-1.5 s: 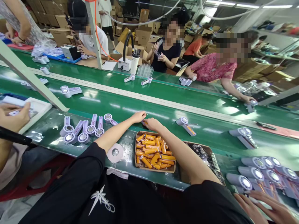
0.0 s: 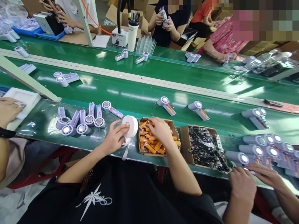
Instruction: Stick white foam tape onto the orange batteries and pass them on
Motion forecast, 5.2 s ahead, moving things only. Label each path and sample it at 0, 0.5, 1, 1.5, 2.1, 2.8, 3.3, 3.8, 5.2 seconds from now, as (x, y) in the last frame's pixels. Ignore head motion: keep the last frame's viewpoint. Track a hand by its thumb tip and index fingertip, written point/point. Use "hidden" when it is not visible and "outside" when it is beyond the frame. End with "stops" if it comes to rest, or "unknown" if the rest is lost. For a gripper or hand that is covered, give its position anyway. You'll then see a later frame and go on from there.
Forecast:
white foam tape roll: (129, 126) (133, 131) (134, 133) (134, 136) (122, 138) (122, 138) (122, 138) (122, 138) (126, 125)
lilac handheld fan housing: (112, 109) (112, 109) (112, 109) (112, 109) (116, 107) (128, 106) (131, 107) (136, 104) (163, 103)
orange battery: hidden (156, 131) (148, 133) (153, 128) (176, 129) (136, 105) (135, 108) hidden (166, 107)
left hand: (123, 135)/(129, 130) (125, 137)/(134, 134) (124, 137)/(135, 135) (139, 148)/(139, 139) (112, 112)/(116, 109) (128, 105)/(128, 105) (132, 102)/(132, 104) (134, 107)/(136, 105) (122, 131)/(127, 128)
right hand: (149, 123)/(148, 119) (153, 129)/(153, 121) (148, 131)/(144, 120) (155, 128)/(156, 122) (172, 130)/(179, 122) (134, 106)/(134, 100) (133, 109)/(132, 103) (138, 109)/(138, 107) (153, 141)/(150, 137)

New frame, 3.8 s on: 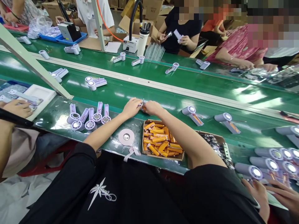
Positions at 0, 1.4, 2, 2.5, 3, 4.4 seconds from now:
white foam tape roll: (127, 137) (132, 124) (136, 130) (140, 136) (141, 139) (130, 133)
lilac handheld fan housing: (142, 105) (196, 108) stops
lilac handheld fan housing: (106, 115) (106, 115) (106, 115) (106, 115) (106, 115) (133, 107)
orange battery: hidden hidden (172, 130) (166, 132) (158, 137) (182, 128)
left hand: (140, 108)/(142, 107) (127, 130)/(132, 126) (130, 133)/(138, 131) (132, 138)/(141, 138) (136, 141)/(143, 142) (125, 114)/(129, 112)
right hand: (143, 111)/(144, 108) (157, 142)/(154, 138) (168, 137)/(173, 132) (166, 135)/(168, 129) (154, 140)/(148, 133) (179, 130)/(186, 123)

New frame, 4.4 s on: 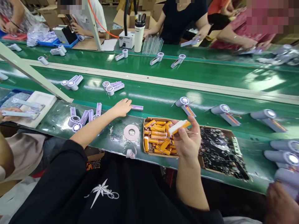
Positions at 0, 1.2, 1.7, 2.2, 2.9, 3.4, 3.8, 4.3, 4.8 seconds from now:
white foam tape roll: (131, 132) (131, 132) (133, 133) (130, 126) (135, 131) (134, 130) (137, 136) (137, 134) (136, 131)
lilac handheld fan housing: (131, 107) (138, 107) (160, 101) (198, 105) stops
orange battery: (179, 127) hidden hidden (203, 110) stops
orange battery: hidden hidden hidden hidden hidden hidden (162, 130) (149, 138) (156, 129)
left hand: (125, 114)/(129, 112) (142, 103)/(143, 104) (130, 142)/(132, 134) (129, 134)/(129, 127) (133, 141)/(136, 132) (127, 138)/(134, 132) (130, 141)/(137, 139) (131, 138)/(138, 137) (145, 146)/(141, 137)
right hand: (179, 129)/(187, 120) (137, 114)/(139, 109) (162, 107)/(161, 104) (139, 138)/(138, 132) (134, 148)/(139, 158) (146, 141)/(148, 137) (164, 135)/(164, 131) (151, 140)/(149, 132) (157, 129)/(159, 124)

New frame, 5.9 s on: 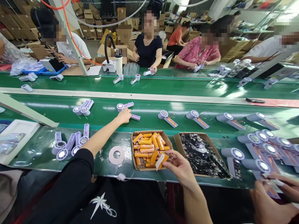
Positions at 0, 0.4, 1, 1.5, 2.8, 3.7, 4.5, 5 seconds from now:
white foam tape roll: (117, 155) (117, 155) (117, 155) (117, 155) (118, 149) (124, 143) (117, 149) (117, 149)
lilac handheld fan housing: (131, 116) (132, 116) (136, 118) (151, 114) (171, 123) stops
lilac handheld fan housing: (125, 106) (125, 106) (125, 106) (125, 106) (125, 106) (125, 106) (146, 108) (139, 116)
orange battery: (162, 161) (142, 115) hidden hidden (176, 126) stops
orange battery: hidden hidden hidden hidden (139, 144) (137, 142) (169, 140) (164, 143)
left hand: (130, 119)/(130, 119) (132, 114)/(132, 116) (136, 113)/(137, 115) (116, 160)/(117, 154) (116, 154)/(120, 152) (123, 150)/(128, 145) (145, 119)/(144, 112) (137, 120)/(138, 118)
right hand: (163, 161)/(166, 152) (142, 117)/(142, 113) (136, 121)/(136, 117) (154, 120)/(153, 118) (144, 146)/(141, 142) (136, 146)/(136, 142) (167, 141)/(174, 136) (160, 144)/(164, 138)

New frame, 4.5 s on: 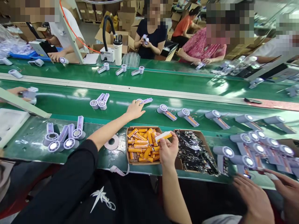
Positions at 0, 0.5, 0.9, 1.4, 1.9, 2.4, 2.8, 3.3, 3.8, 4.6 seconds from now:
white foam tape roll: (112, 142) (112, 142) (112, 142) (112, 142) (111, 143) (111, 144) (107, 145) (114, 144) (120, 148) (122, 146)
lilac handheld fan housing: (143, 101) (135, 110) (137, 111) (140, 112) (141, 110) (150, 111) (167, 112) stops
orange battery: (164, 136) (157, 138) (145, 112) (145, 111) (152, 113) (162, 114) (172, 116) stops
orange battery: hidden hidden hidden hidden hidden hidden hidden hidden (138, 146) (131, 149)
left hand: (141, 113)/(141, 106) (134, 113)/(135, 112) (137, 112)/(136, 111) (142, 111)/(141, 108) (146, 109)/(144, 106) (114, 147)/(115, 143) (104, 149)/(109, 148) (110, 150)/(116, 149) (116, 153)/(121, 151) (117, 151)/(124, 147)
right hand: (162, 137)/(169, 132) (154, 140)/(160, 133) (143, 114)/(145, 108) (144, 113)/(144, 109) (142, 118)/(143, 113) (152, 117)/(153, 116) (111, 164)/(116, 165) (132, 151)/(131, 148) (141, 145)/(142, 135) (130, 149)/(129, 140)

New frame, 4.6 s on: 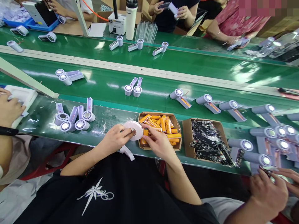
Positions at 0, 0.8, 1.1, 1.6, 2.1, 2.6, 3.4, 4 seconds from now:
white foam tape roll: (133, 131) (125, 130) (121, 124) (121, 124) (121, 124) (121, 124) (121, 124) (122, 119)
lilac handheld fan housing: (130, 86) (130, 86) (130, 86) (126, 94) (128, 99) (129, 100) (133, 93) (133, 93)
orange battery: (145, 134) (196, 117) (181, 122) (197, 140) (142, 98) (133, 99) (133, 87) (133, 87)
left hand: (128, 136)/(136, 132) (129, 141)/(129, 133) (132, 105)/(133, 95) (123, 101)/(125, 98) (126, 101)/(125, 100) (133, 93)/(131, 94) (127, 117)/(130, 111) (121, 129)/(123, 123)
right hand: (143, 134)/(141, 125) (189, 119)/(195, 118) (177, 123)/(181, 124) (187, 137)/(188, 131) (139, 101)/(138, 94) (132, 102)/(131, 97) (157, 129)/(152, 127) (128, 148)/(130, 157)

